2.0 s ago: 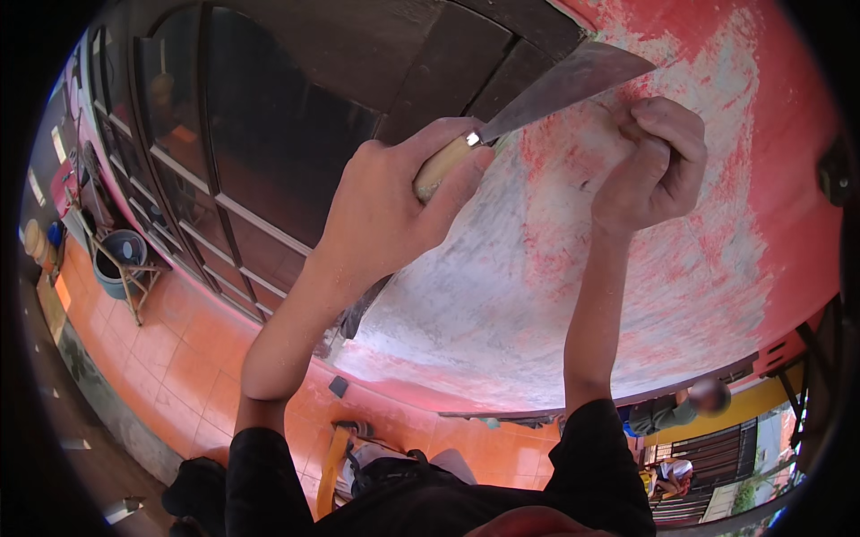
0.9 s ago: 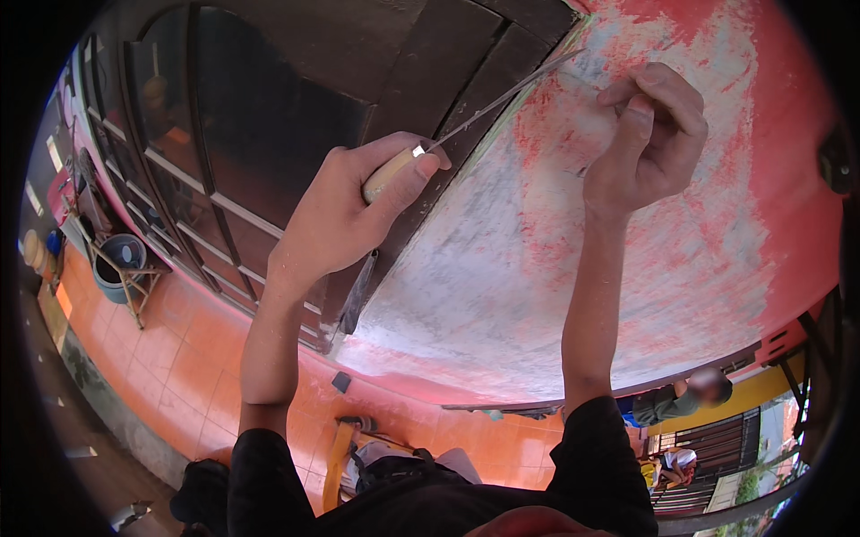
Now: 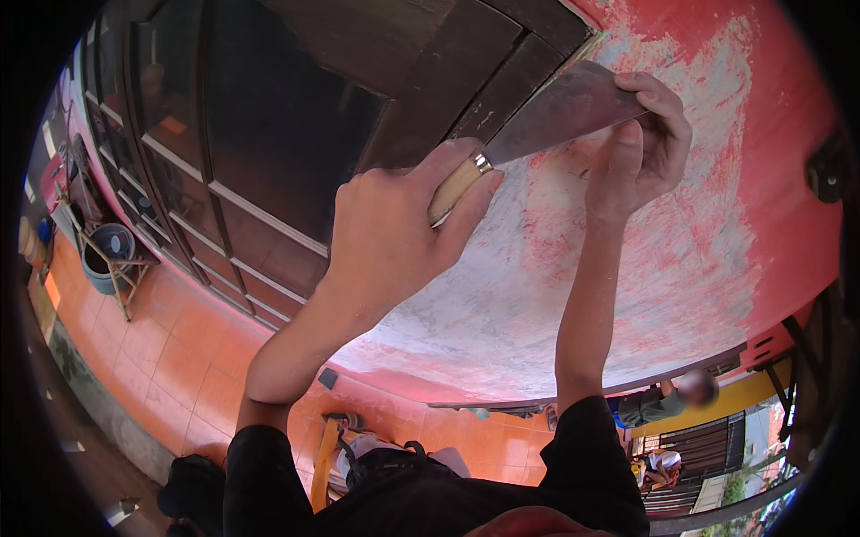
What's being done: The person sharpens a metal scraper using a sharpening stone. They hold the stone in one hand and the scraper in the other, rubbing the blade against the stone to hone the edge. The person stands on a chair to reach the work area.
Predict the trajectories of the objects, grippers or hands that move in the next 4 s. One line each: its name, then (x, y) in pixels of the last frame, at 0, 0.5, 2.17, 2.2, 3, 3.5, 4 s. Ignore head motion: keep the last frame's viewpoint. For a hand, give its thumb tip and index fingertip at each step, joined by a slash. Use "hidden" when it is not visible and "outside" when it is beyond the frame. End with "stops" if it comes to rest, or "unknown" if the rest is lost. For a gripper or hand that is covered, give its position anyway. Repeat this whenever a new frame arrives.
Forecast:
metal scraper with wooden handle: (527, 132) (534, 117) (519, 144) (515, 150) (522, 137) (526, 134) (517, 117)
left hand: (485, 182)/(464, 154) (497, 167)/(480, 140) (495, 192)/(472, 181) (488, 199)/(465, 190) (492, 186)/(448, 218) (499, 185)/(459, 216) (490, 160)/(446, 185)
right hand: (626, 116)/(643, 86) (604, 99)/(638, 70) (615, 111)/(622, 87) (609, 113)/(615, 90) (581, 110)/(620, 71) (583, 101)/(629, 70) (591, 99)/(635, 63)

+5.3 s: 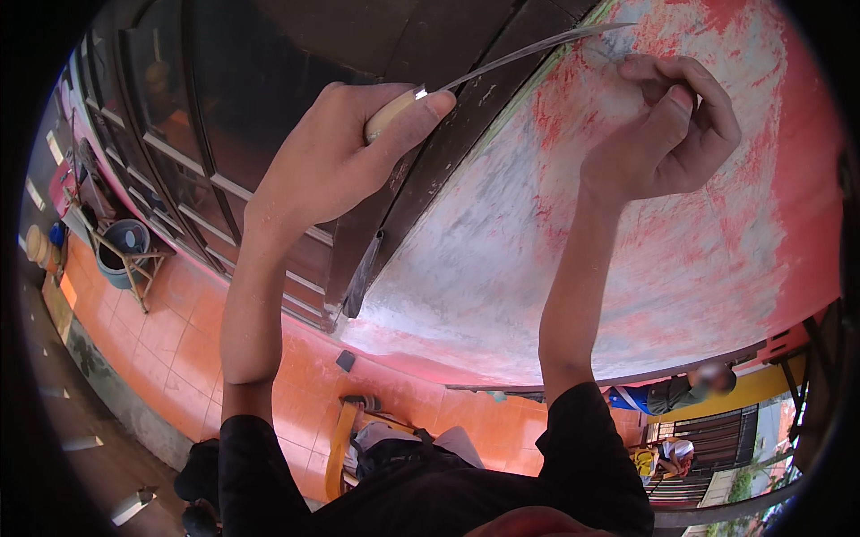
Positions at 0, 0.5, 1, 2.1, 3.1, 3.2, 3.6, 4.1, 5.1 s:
metal scraper with wooden handle: (477, 72) (501, 109) (493, 92) (412, 12) (459, 29) (459, 29) (514, 61) (579, 149) (614, 104)
left hand: (462, 101)/(416, 141) (469, 147)/(416, 169) (461, 133)/(411, 145) (386, 68)/(331, 67) (423, 70)/(421, 28) (422, 70)/(419, 30) (459, 112)/(469, 66) (515, 239)/(586, 177) (565, 188)/(623, 121)
right hand: (686, 88)/(693, 68) (661, 73)/(687, 58) (609, 68)/(637, 60) (657, 93)/(655, 65) (668, 108)/(652, 88) (661, 104)/(646, 84) (671, 102)/(660, 81) (617, 109)/(611, 93) (669, 69)/(652, 61)

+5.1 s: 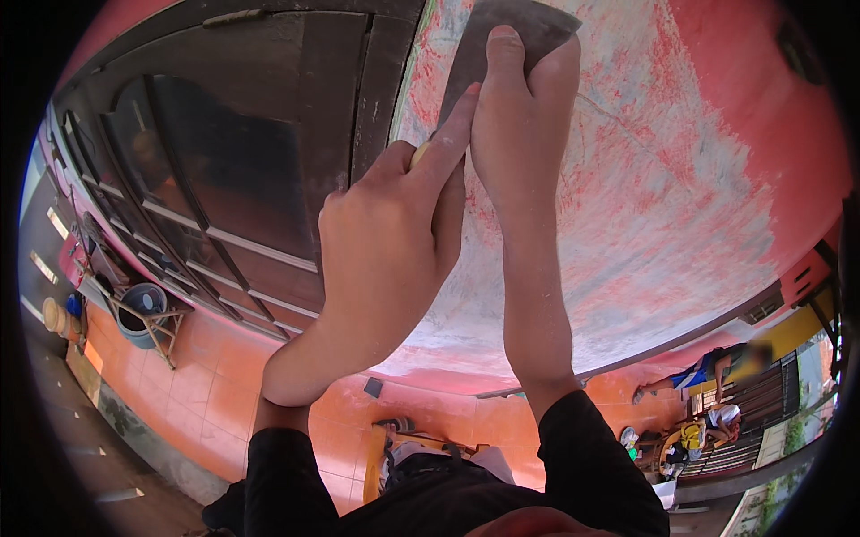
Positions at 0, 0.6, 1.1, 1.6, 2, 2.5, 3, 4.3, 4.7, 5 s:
metal scraper with wooden handle: (466, 78) (466, 117) (471, 59) (455, 56) (528, 406) (564, 451) (527, 444) (538, 413) (571, 415) (584, 412)
folded dark gray sandpaper: (341, 294) (341, 294) (341, 294) (341, 294) (341, 294) (341, 294) (341, 294) (483, 413) (540, 434) (561, 429)
left hand: (445, 168)/(472, 90) (443, 211)/(472, 133) (451, 168)/(471, 100) (449, 158)/(453, 83) (502, 398)/(505, 368) (566, 419)/(567, 411) (500, 405)/(494, 403) (492, 423)/(469, 401) (536, 432)/(515, 414) (534, 419)/(543, 400)
right hand: (507, 22)/(510, 23) (498, 65)/(491, 65) (502, 26)/(499, 27) (483, 20)/(479, 25) (526, 381)/(512, 363) (569, 432)/(555, 421) (529, 434)/(519, 440) (530, 419)/(523, 408) (554, 420)/(555, 415) (571, 414)/(568, 410)

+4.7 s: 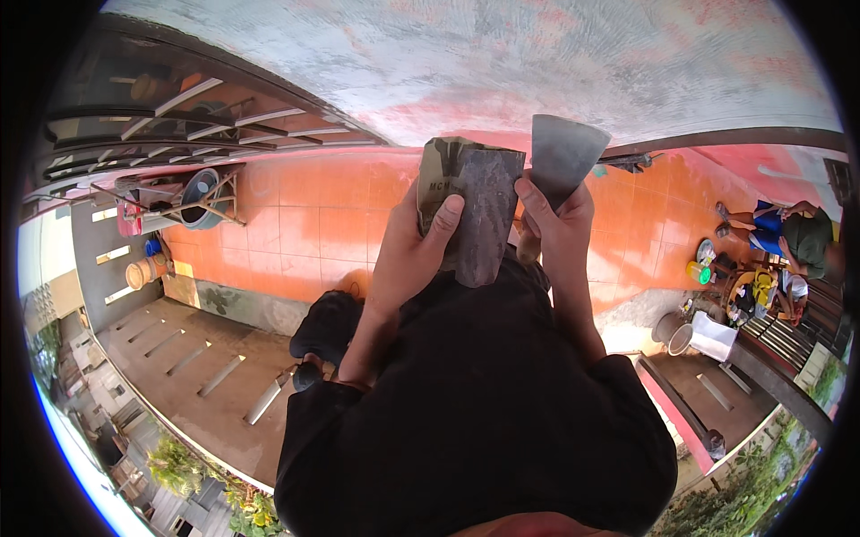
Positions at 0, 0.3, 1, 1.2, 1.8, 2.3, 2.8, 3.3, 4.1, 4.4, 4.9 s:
metal scraper with wooden handle: (554, 181) (580, 179) (535, 193) (519, 194) (518, 244) (505, 258) (520, 275) (525, 289) (559, 306) (553, 298) (535, 294)
folded dark gray sandpaper: (476, 204) (507, 200) (492, 208) (483, 229) (450, 263) (448, 295) (448, 324) (452, 335) (461, 347) (451, 348) (442, 352)
left hand: (466, 200)/(451, 168) (454, 175)/(456, 140) (489, 222)/(487, 185) (491, 226)/(482, 183) (445, 226)/(455, 203) (441, 245)/(445, 224) (445, 280)/(452, 256) (451, 298)/(458, 275) (480, 324)/(488, 298) (466, 327)/(459, 296) (458, 327)/(453, 309)
right hand: (519, 185)/(526, 177) (552, 179)/(553, 172) (512, 190)/(513, 171) (498, 198)/(500, 175) (501, 276)/(504, 201) (469, 295)/(494, 208) (483, 305)/(496, 228) (493, 321)/(501, 247) (496, 314)/(486, 294) (488, 310)/(487, 286) (519, 301)/(505, 283)

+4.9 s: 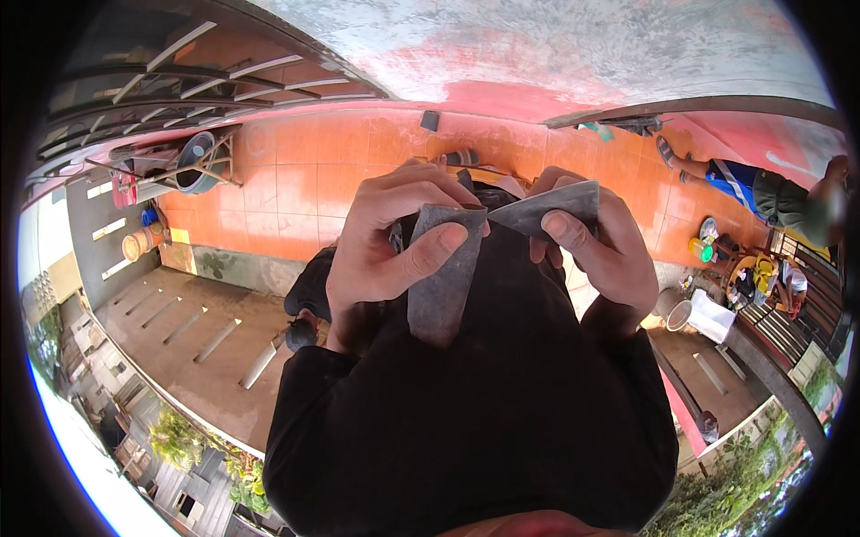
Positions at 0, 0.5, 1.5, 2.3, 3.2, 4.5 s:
metal scraper with wooden handle: (554, 215) (541, 210) (549, 196) (542, 225) (545, 212) (530, 239)
right hand: (537, 220)/(519, 203) (501, 226)/(525, 165) (503, 214)/(529, 160) (499, 245)/(522, 191) (502, 233)/(535, 181) (481, 261)/(508, 207)

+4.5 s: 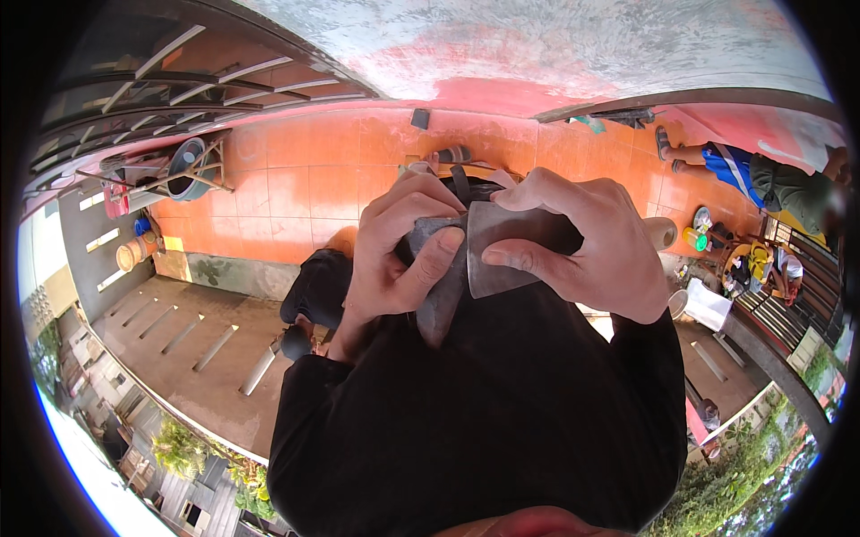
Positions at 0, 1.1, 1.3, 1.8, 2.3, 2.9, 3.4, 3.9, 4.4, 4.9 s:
metal scraper with wooden handle: (535, 238) (536, 191) (523, 220) (533, 191) (524, 197) (519, 226) (597, 215) (554, 225) (514, 203) (504, 242)
folded dark gray sandpaper: (439, 277) (436, 279) (430, 274) (435, 274) (429, 269) (425, 264) (429, 259) (429, 257) (433, 248) (410, 222)
left hand: (462, 243)/(455, 225) (457, 250)/(456, 229) (447, 235)/(450, 218) (450, 235)/(453, 220) (445, 227)/(449, 213) (441, 222)/(447, 207) (441, 215)/(444, 200) (435, 210)/(439, 209) (469, 205)/(462, 157) (416, 150)/(420, 141)
right hand: (486, 261)/(512, 206) (489, 210)/(517, 159) (475, 242)/(497, 188) (480, 215)/(506, 164) (478, 212)/(503, 167) (469, 253)/(488, 203) (707, 191)/(492, 170) (571, 125)/(507, 222) (468, 185)/(483, 182) (488, 273)/(470, 234)

